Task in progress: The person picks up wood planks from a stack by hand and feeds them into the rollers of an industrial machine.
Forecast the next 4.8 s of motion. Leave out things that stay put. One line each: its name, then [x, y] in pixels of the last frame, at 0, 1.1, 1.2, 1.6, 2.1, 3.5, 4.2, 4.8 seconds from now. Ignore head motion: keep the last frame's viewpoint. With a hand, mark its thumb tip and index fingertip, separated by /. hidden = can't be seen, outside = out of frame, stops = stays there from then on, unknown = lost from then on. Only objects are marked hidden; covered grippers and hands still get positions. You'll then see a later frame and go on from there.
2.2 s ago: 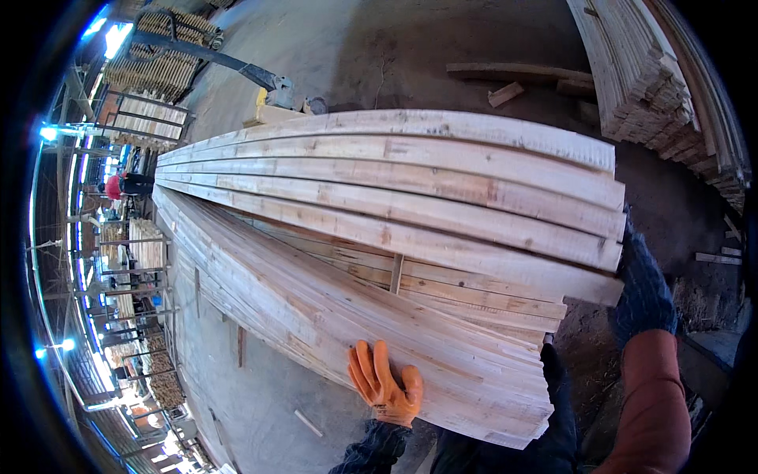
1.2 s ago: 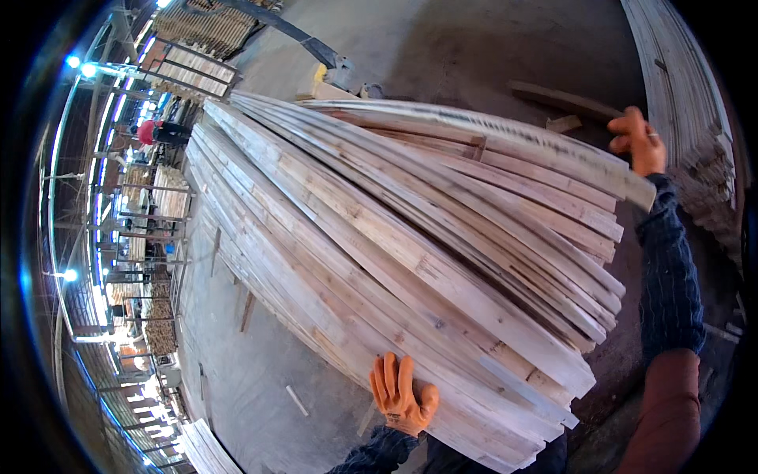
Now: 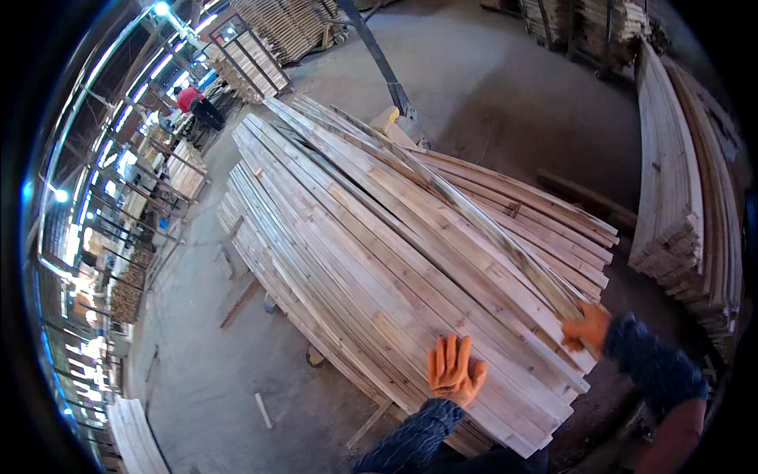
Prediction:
long plank with dark marks: [456, 204] [353, 289] [354, 295] [357, 300] [356, 319] hidden hidden hidden
bundle of narrow pale planks: hidden hidden hidden hidden [316, 334] [336, 364] [298, 355] [303, 368]
left hand: [482, 361]/[466, 339] [431, 350]/[437, 345] [407, 335]/[418, 337] [396, 325]/[395, 332] [370, 333]/[372, 329] [331, 374]/[356, 368] [304, 367]/[339, 354] [308, 381]/[344, 380]
right hand: [564, 326]/[567, 324] outside outside outside/[545, 456] [519, 466]/[537, 448] outside outside [444, 433]/[451, 411]

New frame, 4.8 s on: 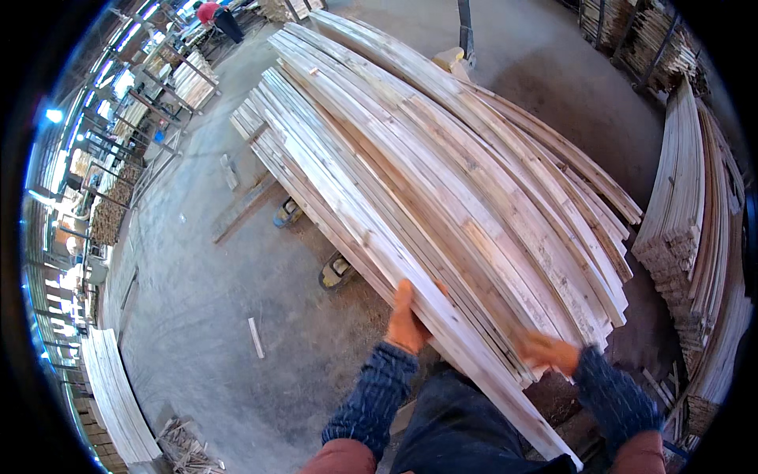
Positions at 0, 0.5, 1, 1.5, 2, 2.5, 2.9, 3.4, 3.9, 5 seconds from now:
bundle of narrow pale planks: [397, 267] [451, 305] [529, 412] outside outside outside outside outside outside hidden
left hand: [404, 282]/[436, 284] [486, 397]/[490, 380] [419, 303]/[432, 292] [447, 400]/[475, 382] [509, 457]/[530, 449] [454, 458]/[481, 432] [491, 473]/[522, 461] [427, 440]/[466, 423] [470, 462]/[501, 448] [469, 432]/[464, 406]
right hand: [525, 347]/[519, 330] [499, 394]/[516, 340] outside/[564, 453] outside outside outside outside outside outside outside

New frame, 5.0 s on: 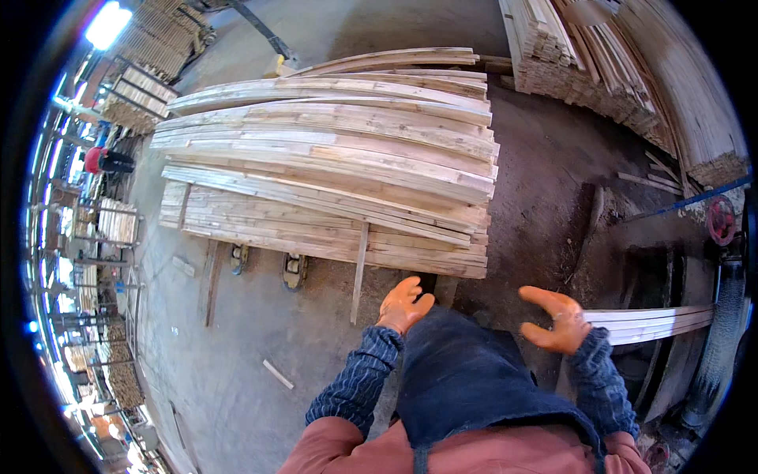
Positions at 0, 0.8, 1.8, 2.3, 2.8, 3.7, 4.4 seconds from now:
bundle of narrow pale planks: [326, 204] [349, 215] [326, 238] [315, 241] [333, 224] [557, 328] [577, 314]
left hand: [430, 297]/[416, 281] [357, 240]/[351, 239] [354, 232]/[346, 245] [409, 292]/[396, 289] [319, 236]/[323, 203] [356, 254]/[358, 249] [423, 273]/[427, 264]
right hand: [528, 330]/[527, 291] [481, 254]/[489, 246] [467, 265]/[484, 260] [329, 243]/[333, 239] [474, 297]/[473, 258] [596, 350]/[603, 306] [605, 347]/[622, 312]

